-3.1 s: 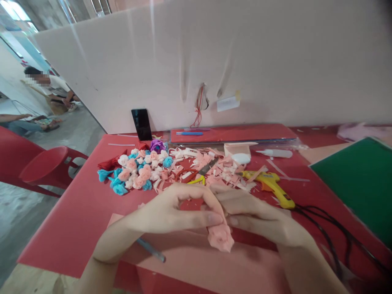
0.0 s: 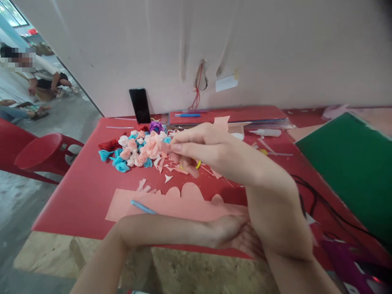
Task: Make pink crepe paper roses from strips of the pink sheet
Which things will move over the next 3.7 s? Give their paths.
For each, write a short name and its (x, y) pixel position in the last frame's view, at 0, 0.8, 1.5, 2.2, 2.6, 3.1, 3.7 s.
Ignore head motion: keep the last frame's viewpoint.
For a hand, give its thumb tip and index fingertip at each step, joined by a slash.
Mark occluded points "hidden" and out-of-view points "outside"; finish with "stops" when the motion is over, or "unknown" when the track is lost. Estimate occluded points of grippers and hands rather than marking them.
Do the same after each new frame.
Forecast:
pink crepe paper rose: (156, 147) (190, 230) (190, 229) (190, 229) (190, 228) stops
left hand: (257, 218)/(276, 248) (177, 193)/(177, 193) (177, 191)/(176, 191) (175, 189)/(176, 189) (173, 185)/(173, 190) stops
right hand: (174, 149)/(186, 168) (189, 227)/(189, 230) unknown

